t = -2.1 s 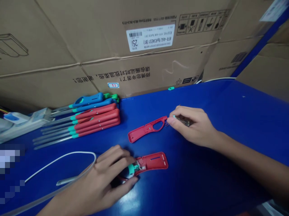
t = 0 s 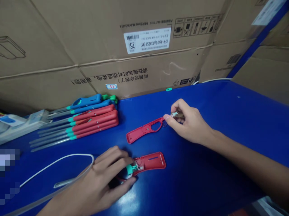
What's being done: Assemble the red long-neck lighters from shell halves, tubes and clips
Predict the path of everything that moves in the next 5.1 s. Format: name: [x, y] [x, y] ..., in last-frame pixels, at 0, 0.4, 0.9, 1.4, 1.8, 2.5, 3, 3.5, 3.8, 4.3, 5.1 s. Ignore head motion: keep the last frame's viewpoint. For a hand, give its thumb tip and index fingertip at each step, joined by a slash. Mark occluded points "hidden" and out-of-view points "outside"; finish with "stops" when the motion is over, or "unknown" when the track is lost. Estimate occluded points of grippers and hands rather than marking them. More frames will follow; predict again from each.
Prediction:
clear lighter fuel tank with white valve: [177, 115] [179, 113] [177, 113] [178, 114] [179, 113] [178, 114] [170, 121] [154, 148] [150, 157] [147, 159] [147, 158]
right hand: [165, 116]/[173, 115] [167, 113]/[173, 114] [166, 113]/[174, 116] [169, 113]/[176, 115] [172, 114]/[175, 114] [172, 114]/[175, 115] [165, 125]/[167, 121] [155, 153]/[149, 152] [152, 161]/[150, 161] [151, 162]/[149, 163] [153, 161]/[150, 164]

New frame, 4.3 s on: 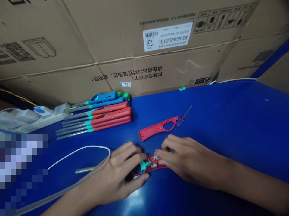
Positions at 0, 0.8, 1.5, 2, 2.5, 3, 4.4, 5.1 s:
clear lighter fuel tank with white valve: [159, 157] [160, 156] [164, 154] stops
left hand: [147, 171]/[151, 161] [147, 171]/[150, 161] [147, 172]/[150, 162] [147, 173]/[150, 162] [147, 172]/[151, 161] [147, 173]/[150, 161] [145, 161]/[151, 161] [145, 160]/[150, 160]
right hand: [164, 161]/[161, 161] [166, 160]/[163, 163] [163, 159]/[161, 159] [164, 158]/[160, 159] [164, 158]/[159, 159] [162, 158]/[156, 154] [161, 156]/[155, 155] [160, 158]/[154, 157]

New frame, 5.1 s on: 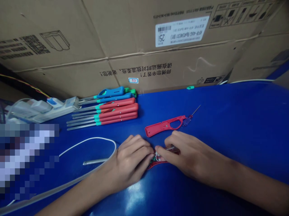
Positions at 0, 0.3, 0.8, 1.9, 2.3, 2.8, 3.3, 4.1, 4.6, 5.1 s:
clear lighter fuel tank with white valve: [170, 149] [170, 150] [169, 151] [171, 148] [171, 146] [170, 146] [170, 147] [161, 152] [166, 153] [166, 155]
right hand: [167, 155]/[160, 154] [167, 156]/[161, 154] [166, 157]/[160, 155] [167, 154]/[162, 157] [170, 152]/[161, 155] [170, 152]/[162, 156] [170, 153]/[159, 155] [164, 155]/[160, 156] [158, 161]/[163, 159] [160, 162]/[162, 160]

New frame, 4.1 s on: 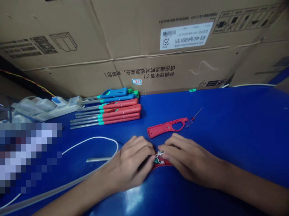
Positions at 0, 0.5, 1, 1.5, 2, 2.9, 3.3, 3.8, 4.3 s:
right hand: [167, 156]/[162, 157] [160, 162]/[165, 160] [163, 163]/[164, 161] [164, 161]/[163, 160] [165, 159]/[165, 157] [163, 158]/[165, 158] stops

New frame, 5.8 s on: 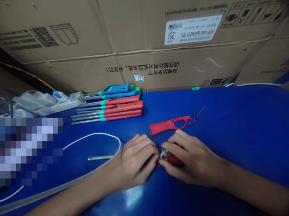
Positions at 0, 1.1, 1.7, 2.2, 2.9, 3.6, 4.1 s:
left hand: [156, 157]/[160, 159] [157, 156]/[161, 153] stops
right hand: [166, 159]/[163, 153] [171, 156]/[165, 154] [170, 154]/[168, 154] [170, 155]/[167, 155] [169, 156]/[167, 159] stops

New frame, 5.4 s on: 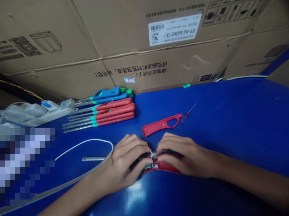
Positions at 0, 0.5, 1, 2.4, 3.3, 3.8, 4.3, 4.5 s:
open red lighter body with green trigger and metal tube: [149, 166] [148, 166] [148, 166] [146, 165] [145, 163] stops
left hand: [149, 160]/[154, 153] [149, 159]/[154, 153] [150, 160]/[154, 153] [146, 156]/[151, 159] [150, 168]/[151, 156] [153, 165]/[151, 159] stops
right hand: [161, 158]/[159, 160] [161, 158]/[159, 159] [161, 157]/[159, 159] [164, 160]/[160, 160] [164, 161]/[161, 164] [164, 163]/[162, 163] stops

